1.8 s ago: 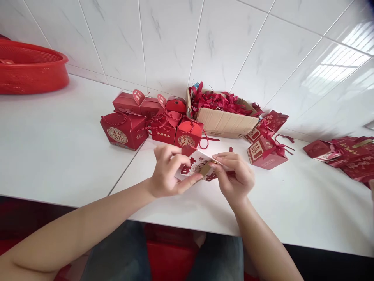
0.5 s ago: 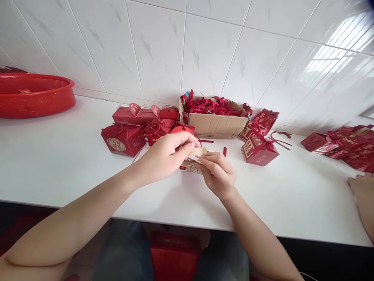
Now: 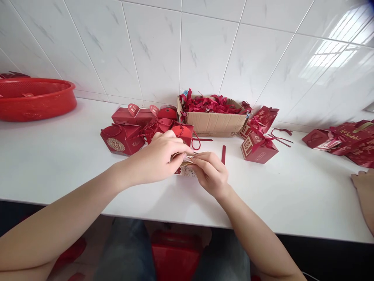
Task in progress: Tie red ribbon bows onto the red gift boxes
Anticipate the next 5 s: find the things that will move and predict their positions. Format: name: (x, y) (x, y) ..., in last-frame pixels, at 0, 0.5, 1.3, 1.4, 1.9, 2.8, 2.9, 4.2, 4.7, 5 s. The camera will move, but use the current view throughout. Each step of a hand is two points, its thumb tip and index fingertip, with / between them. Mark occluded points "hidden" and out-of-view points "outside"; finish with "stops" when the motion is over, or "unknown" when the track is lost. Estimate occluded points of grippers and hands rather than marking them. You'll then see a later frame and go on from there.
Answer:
left hand: (187, 155)/(194, 159) (185, 156)/(195, 157) (185, 162)/(193, 168) (182, 166)/(190, 169) (186, 162)/(186, 170) (184, 167)/(188, 165) (184, 168)/(188, 165) (177, 176)/(183, 173) (178, 173)/(179, 168) (178, 168)/(180, 169)
right hand: (193, 165)/(189, 162) (191, 166)/(191, 163) (190, 168)/(193, 166) (189, 170)/(192, 169) (188, 171)/(190, 169) (189, 168)/(190, 166) (189, 168)/(190, 166) (182, 174)/(186, 168) (183, 172)/(181, 166) (183, 170)/(185, 166)

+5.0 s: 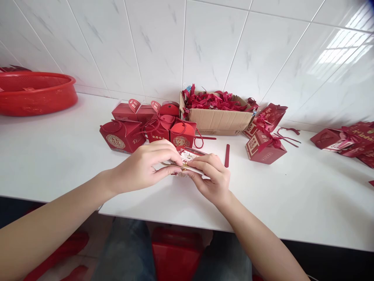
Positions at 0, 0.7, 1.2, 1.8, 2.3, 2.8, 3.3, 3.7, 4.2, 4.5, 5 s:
red gift box with white flap and gold strap: (186, 162) (188, 162) (189, 162) (189, 162) (193, 164) (196, 165) (198, 172) (196, 173) (241, 137) (241, 139) (257, 137)
left hand: (180, 169)/(182, 169) (182, 170)/(187, 166) (184, 170)/(187, 169) (186, 171)/(189, 167) (182, 160)/(188, 153) (183, 158)/(188, 162) (190, 143)/(187, 132) (204, 133)/(200, 121) (168, 130)/(162, 120) (167, 140)/(161, 124) (163, 137)/(154, 121)
right hand: (185, 171)/(187, 166) (187, 169)/(189, 166) (187, 170)/(190, 165) (190, 168)/(193, 166) (193, 163)/(194, 160) (196, 163)/(191, 162) (193, 157)/(206, 140) (191, 160)/(204, 143) (242, 134)/(257, 130) (241, 143)/(259, 137) (251, 147)/(279, 141)

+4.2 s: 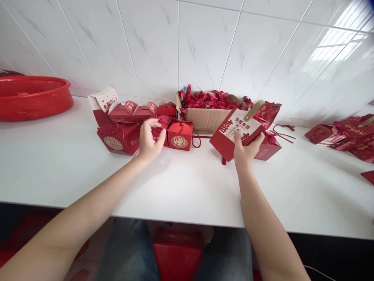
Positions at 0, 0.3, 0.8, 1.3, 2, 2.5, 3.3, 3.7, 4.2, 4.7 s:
red gift box with white flap and gold strap: (236, 134) (237, 136) (252, 134) (242, 135) stops
small red gift box with rope handle: (180, 136) (180, 136) (180, 136) (180, 136) (179, 136) (178, 137) (186, 150) stops
left hand: (165, 130)/(158, 119) (164, 139)/(158, 124) (161, 137)/(151, 121) (161, 136)/(153, 124) (181, 148)/(172, 145) (177, 142)/(167, 131) (182, 150)/(180, 138) (181, 152)/(179, 140) (183, 152)/(179, 142) (178, 151)/(175, 144)
right hand: (237, 131)/(252, 127) (238, 141)/(254, 133) (247, 144)/(273, 137) (206, 145)/(214, 130) (197, 145)/(200, 135) (198, 145)/(200, 135) (200, 122)/(199, 125) (180, 118)/(181, 118) unknown

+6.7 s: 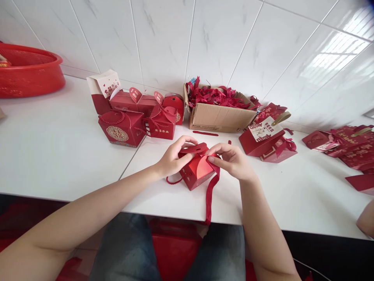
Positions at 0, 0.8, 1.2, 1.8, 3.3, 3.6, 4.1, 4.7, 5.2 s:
small red gift box with rope handle: (196, 165) (196, 170) (196, 173) (195, 171) (200, 155) (200, 150) (194, 148) (190, 152) (189, 149)
red satin ribbon: (213, 183) (212, 183) (211, 186) (211, 176) (186, 152) (181, 151) (183, 143) (185, 134) (192, 124)
left hand: (194, 154)/(197, 145) (198, 152)/(199, 145) (197, 146)/(193, 153) (191, 137)/(187, 146) (178, 180)/(164, 185) (189, 149)/(184, 166) (192, 148)/(188, 157) (173, 111)/(182, 125) (194, 71)/(197, 86)
right hand: (210, 158)/(208, 157) (207, 157)/(199, 149) (205, 161)/(197, 153) (207, 151)/(199, 141) (212, 138)/(216, 154) (217, 136)/(205, 149) (210, 141)/(204, 136) (214, 132)/(199, 144) (216, 99)/(211, 104)

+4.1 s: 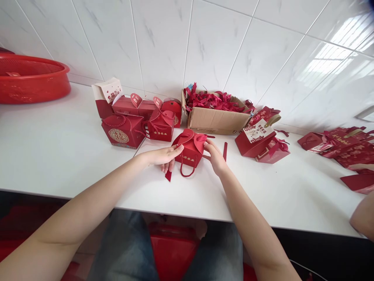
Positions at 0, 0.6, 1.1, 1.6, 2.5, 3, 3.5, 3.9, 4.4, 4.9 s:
small red gift box with rope handle: (190, 149) (186, 152) (184, 150) (184, 150) (196, 154) (192, 153) (193, 151) (197, 148) (197, 144) (197, 144)
red satin ribbon: (180, 144) (182, 136) (187, 127) (194, 116) (209, 114) (206, 112) (207, 112) (211, 107) (212, 99) (215, 100)
left hand: (188, 149)/(185, 158) (170, 115)/(179, 128) (187, 80)/(191, 93) (201, 77)/(196, 79) (215, 83)/(208, 89) (217, 83)/(208, 90) (222, 88)/(208, 95) (219, 84)/(210, 88) (223, 92)/(211, 88) (223, 94)/(210, 94)
right hand: (205, 142)/(200, 138) (208, 134)/(195, 146) (208, 104)/(205, 108) (224, 85)/(217, 87) (237, 79)/(228, 87) (234, 81)/(224, 85) (236, 77)/(225, 84) (232, 79)/(221, 84) (226, 77)/(209, 95) (222, 80)/(210, 92)

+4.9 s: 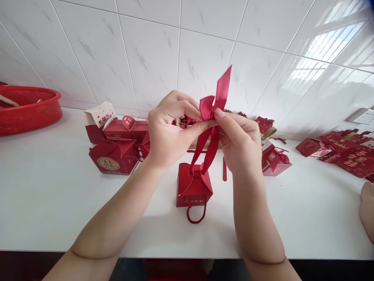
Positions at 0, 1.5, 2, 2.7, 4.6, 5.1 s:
red satin ribbon: (210, 129) (211, 138) (208, 145) (206, 134) (190, 169) (196, 167)
left hand: (218, 121)/(204, 123) (204, 130)/(211, 138) (212, 147)/(218, 126) (203, 133)/(208, 118) unknown
right hand: (216, 110)/(204, 120) (220, 132)/(215, 139) (217, 137)/(208, 144) (218, 134)/(208, 137) (232, 148)/(227, 138) (207, 173)/(206, 172)

